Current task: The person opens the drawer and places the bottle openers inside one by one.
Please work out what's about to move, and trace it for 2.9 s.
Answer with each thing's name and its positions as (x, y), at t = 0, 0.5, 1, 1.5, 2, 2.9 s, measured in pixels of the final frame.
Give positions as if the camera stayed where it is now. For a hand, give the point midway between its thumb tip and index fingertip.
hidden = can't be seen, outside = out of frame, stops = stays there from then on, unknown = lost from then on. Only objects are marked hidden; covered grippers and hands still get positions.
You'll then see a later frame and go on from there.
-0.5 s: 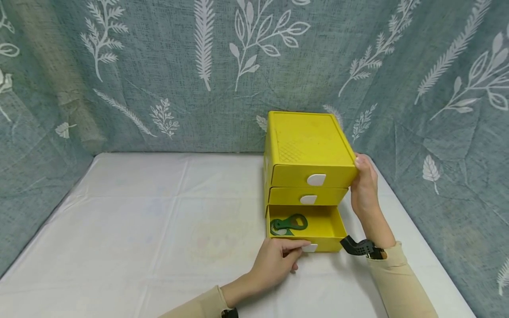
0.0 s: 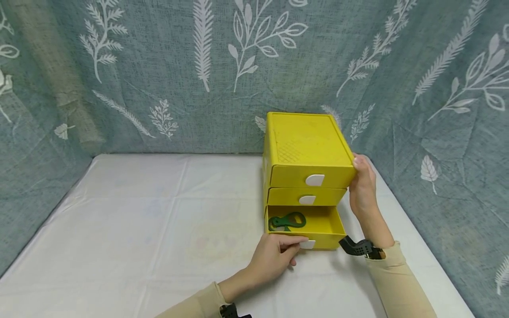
yellow bottom drawer with white handle: (306, 232) (306, 231) (305, 226) (303, 219) (302, 215) (302, 213)
left hand: (293, 241) (293, 238) (291, 229) (290, 220) (288, 215) (283, 223)

